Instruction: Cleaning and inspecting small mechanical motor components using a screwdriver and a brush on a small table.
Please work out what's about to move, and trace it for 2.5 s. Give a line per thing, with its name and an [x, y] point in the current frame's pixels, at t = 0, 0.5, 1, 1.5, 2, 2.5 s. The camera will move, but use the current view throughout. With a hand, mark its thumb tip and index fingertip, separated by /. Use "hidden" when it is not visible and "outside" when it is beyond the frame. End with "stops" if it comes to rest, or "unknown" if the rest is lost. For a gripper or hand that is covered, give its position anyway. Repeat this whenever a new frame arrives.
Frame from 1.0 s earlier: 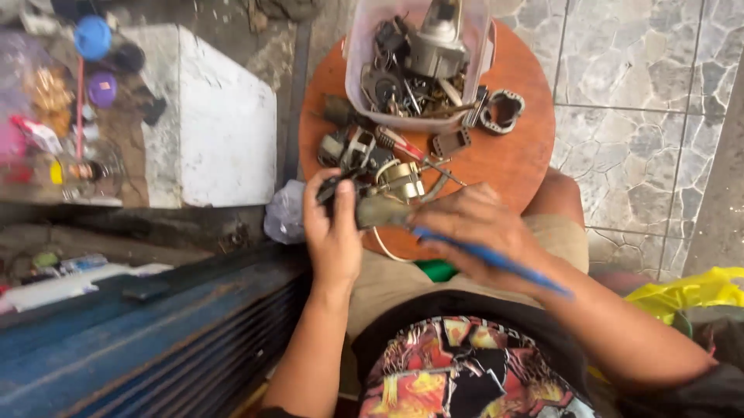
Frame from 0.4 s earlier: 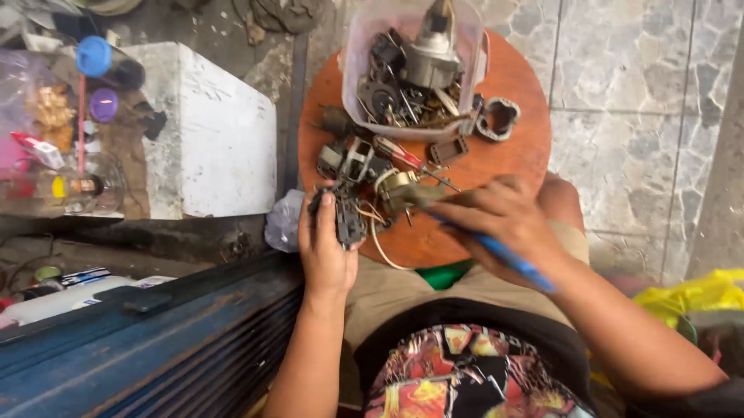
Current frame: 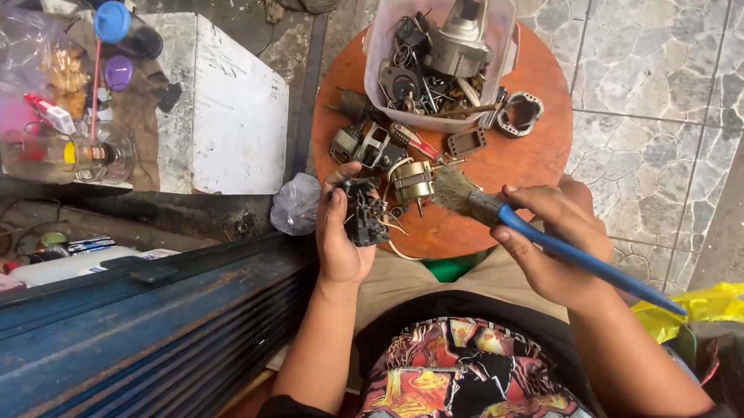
blue-handled paintbrush: [546, 242] [537, 246] [563, 209] [574, 175] [509, 130] [432, 117]
black plastic switch assembly with wires: [364, 214] [383, 231] [374, 217] [388, 216] [391, 210] [374, 208]
left hand: [337, 193]/[356, 169] [361, 209]/[377, 202] [350, 200]/[357, 181] [367, 215]/[369, 188] [374, 213]/[370, 191] [350, 211]/[346, 172]
right hand: [497, 231]/[511, 191] [485, 237]/[479, 207] [529, 185]/[524, 166] [539, 156]/[530, 136] [479, 130]/[481, 101] [434, 147]/[420, 102]

